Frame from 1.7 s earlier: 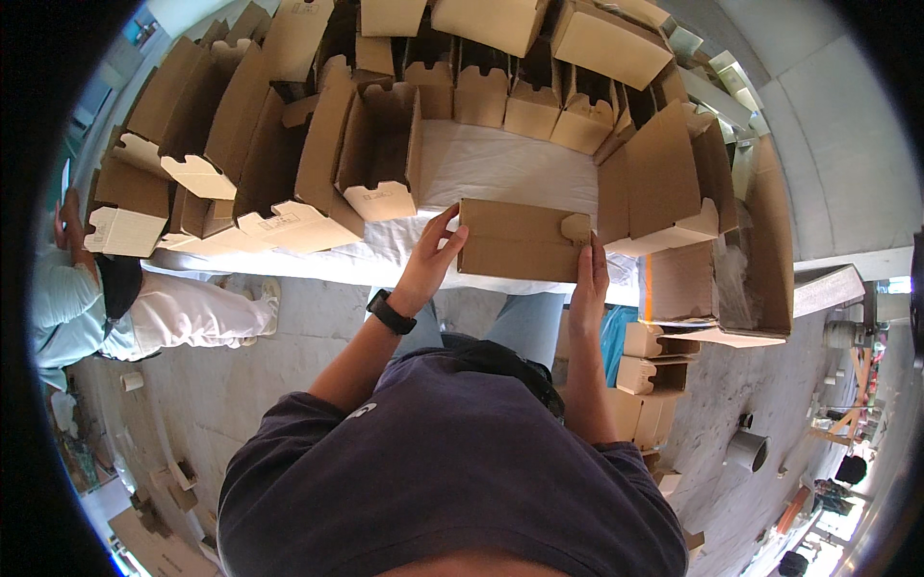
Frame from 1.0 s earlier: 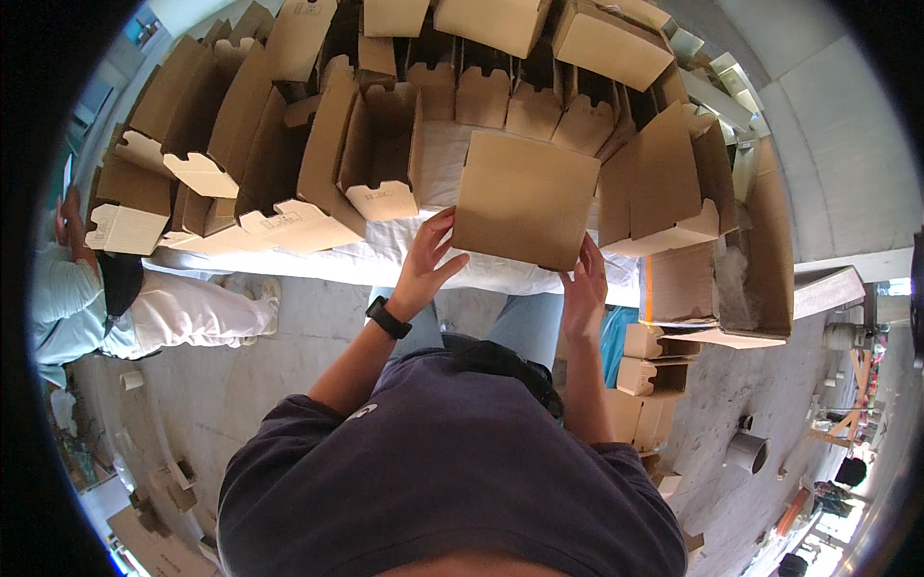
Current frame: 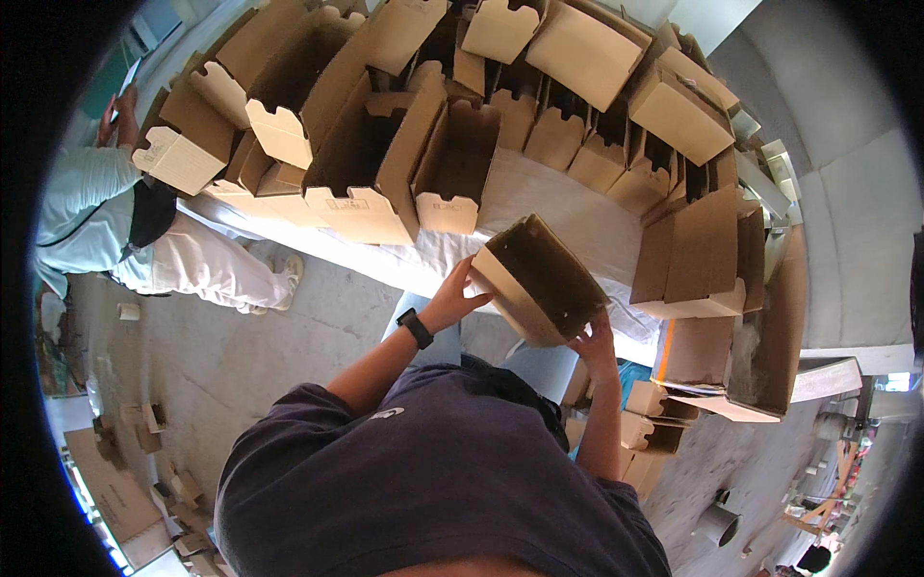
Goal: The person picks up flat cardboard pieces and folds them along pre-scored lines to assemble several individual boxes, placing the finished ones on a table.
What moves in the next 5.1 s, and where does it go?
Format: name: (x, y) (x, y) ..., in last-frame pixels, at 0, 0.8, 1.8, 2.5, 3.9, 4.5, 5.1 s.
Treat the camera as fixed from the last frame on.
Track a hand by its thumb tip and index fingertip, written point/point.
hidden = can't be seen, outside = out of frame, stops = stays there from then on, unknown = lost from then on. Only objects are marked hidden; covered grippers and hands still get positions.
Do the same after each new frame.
brown cardboard box: (539, 281) (471, 120) (470, 112) stops
brown cardboard box: hidden hidden hidden (588, 465) (611, 293) (580, 282) (584, 278)
left hand: (493, 297)/(481, 254) (398, 125)/(414, 90) (453, 150)/(429, 91) (497, 296)/(519, 264) (510, 247)/(515, 222) (581, 276)/(574, 231) (544, 253)/(569, 208)
right hand: (561, 337)/(588, 300) (475, 198)/(506, 162) (484, 199)/(537, 160) (563, 466)/(559, 465) (608, 380)/(619, 370) (573, 315)/(605, 276) (608, 318)/(626, 289)

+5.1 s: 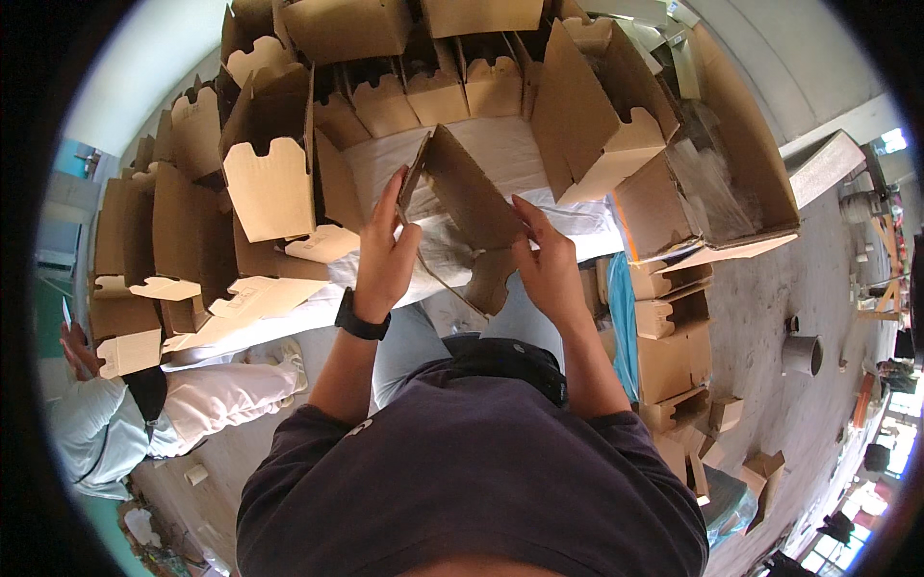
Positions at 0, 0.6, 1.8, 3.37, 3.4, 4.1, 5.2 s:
brown cardboard box: (462, 219) (533, 218) (446, 205) (451, 210) stops
left hand: (406, 225)/(401, 168) (380, 226)/(381, 193) (390, 196)/(417, 136) (430, 197)/(428, 171) stops
right hand: (518, 239)/(518, 199) (575, 242)/(581, 218) (507, 238)/(497, 183) (503, 215)/(500, 178) (503, 212)/(499, 177) (467, 200)/(488, 153) (479, 293)/(486, 208)

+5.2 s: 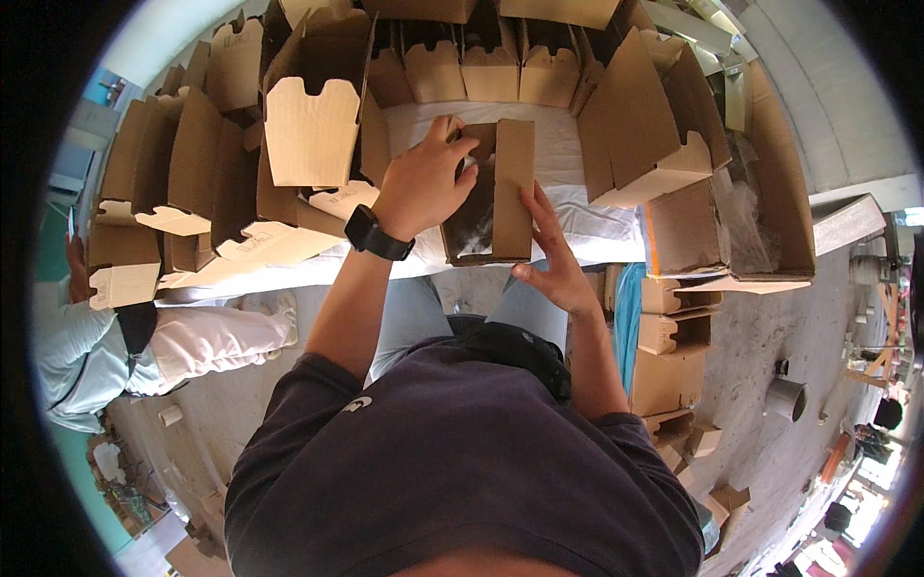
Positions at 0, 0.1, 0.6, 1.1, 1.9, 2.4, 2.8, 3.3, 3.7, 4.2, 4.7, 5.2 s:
brown cardboard box: (489, 192) (489, 192) (489, 193) (487, 194) (493, 193) (492, 192) (502, 146) (483, 163) (480, 178) (481, 227) (475, 234) (484, 240)
left hand: (473, 168)/(472, 144) (473, 169)/(473, 143) (472, 170)/(472, 148) (411, 167)/(426, 139) (476, 192)/(467, 166) (475, 191)/(467, 169) (463, 219)/(455, 178) (449, 237)/(409, 178) (446, 240)/(407, 184) (427, 276)/(402, 202) (441, 275)/(423, 207) (435, 292)/(415, 215)
right hand: (506, 277)/(527, 193) (505, 272)/(526, 194) (517, 236)/(525, 194) (515, 237)/(524, 197) (512, 236)/(539, 190) (511, 235)/(535, 190) (514, 252)/(527, 202) (505, 276)/(500, 229) (507, 288)/(500, 244) (520, 265)/(562, 205) (519, 275)/(537, 234) (532, 277)/(556, 231)

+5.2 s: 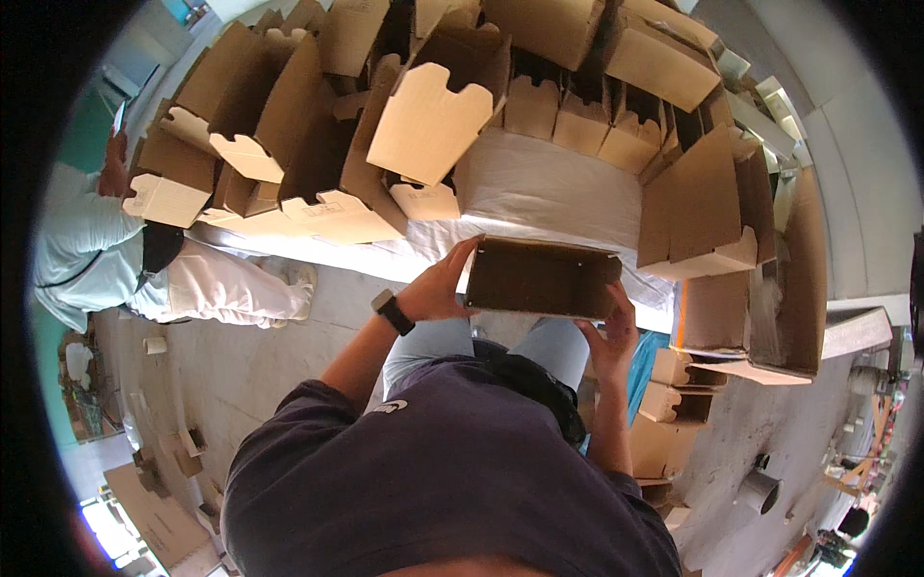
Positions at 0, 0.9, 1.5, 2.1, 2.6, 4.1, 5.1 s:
brown cardboard box: (541, 277) (288, 59) (353, 36) (365, 42) (363, 51) stops
brown cardboard box: (661, 447) (661, 447) (661, 447) (661, 447) (661, 447) (651, 447) (706, 496)
left hand: (478, 312)/(482, 235) (318, 115)/(262, 93) (381, 85)/(285, 76) (384, 88)/(291, 75) (334, 110)/(277, 81) (473, 186)/(484, 164) (465, 193)/(476, 175)
right hand: (573, 323)/(605, 286) (618, 321)/(640, 279) (630, 334)/(649, 293) (629, 327)/(644, 290) (614, 330)/(614, 312) (612, 468)/(610, 462) (673, 513)/(671, 515)

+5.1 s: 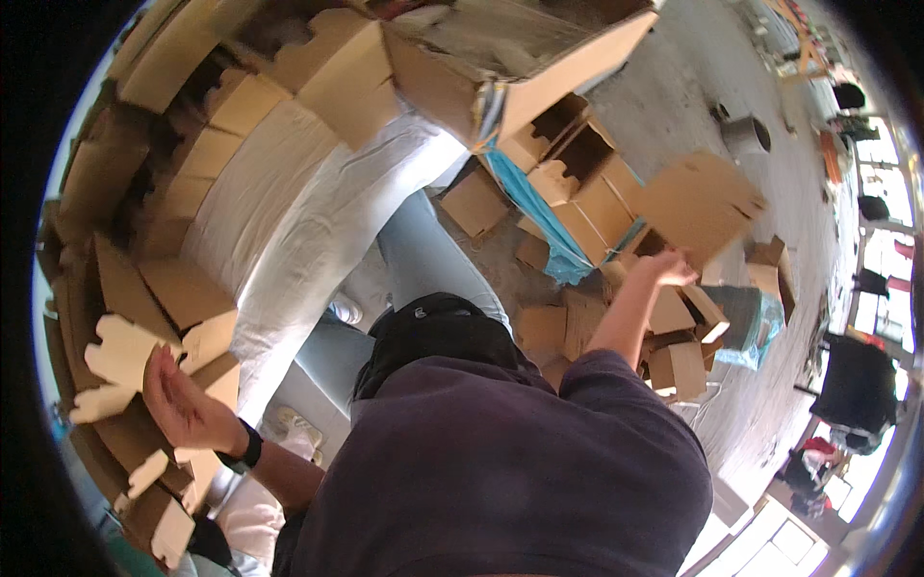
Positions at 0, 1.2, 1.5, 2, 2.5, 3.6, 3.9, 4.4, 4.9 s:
brown cardboard box: (699, 206) (174, 344) (179, 347) (167, 366) (174, 346) (191, 360) (170, 354) (177, 344) (179, 337)
left hand: (165, 365)/(155, 350) (257, 285)/(220, 270) (270, 294)/(230, 267) (226, 322)/(191, 285) (212, 343)/(201, 304) (211, 303)/(196, 269) (195, 300)/(177, 265) (204, 291)/(212, 273) (210, 282)/(215, 269)
right hand: (687, 250)/(688, 252) (333, 325)/(301, 282) (280, 293)/(268, 253) (303, 255)/(278, 231) (328, 204)/(312, 185) (306, 223)/(255, 184) (303, 205)/(241, 192) (287, 203)/(229, 195) (268, 205)/(247, 188)

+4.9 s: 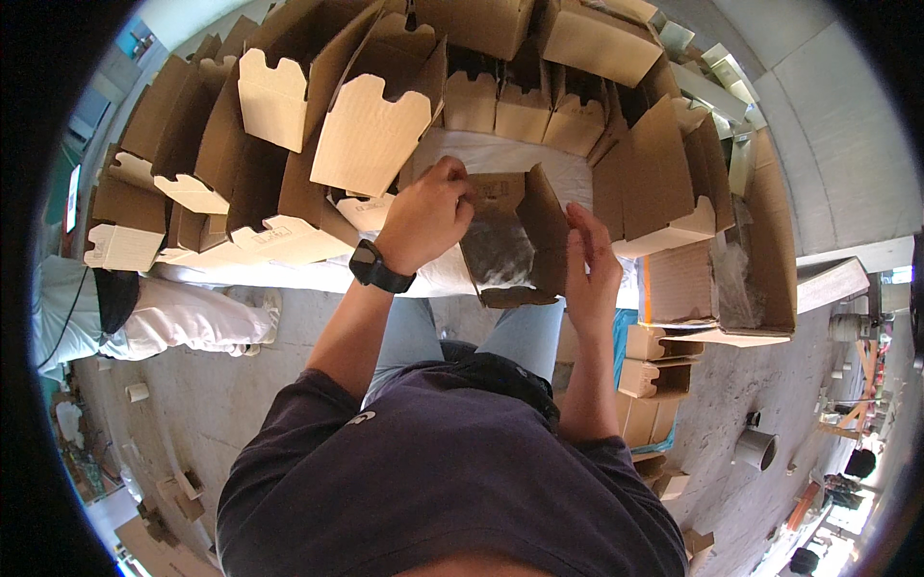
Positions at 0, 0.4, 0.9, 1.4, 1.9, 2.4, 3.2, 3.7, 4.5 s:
left hand: (463, 202)/(469, 198) (467, 205)/(472, 195) (468, 204)/(471, 194) (471, 205)/(474, 195) (469, 205)/(474, 196) (435, 196)/(427, 158) (478, 211)/(456, 181) (489, 211)/(465, 176) (492, 211)/(455, 176)
right hand: (575, 234)/(572, 207) (562, 245)/(549, 225) (540, 254)/(539, 225) (537, 247)/(527, 231) (515, 311)/(520, 258) (517, 279)/(526, 250) (519, 280)/(531, 253) (519, 280)/(523, 253) (537, 274)/(550, 241)

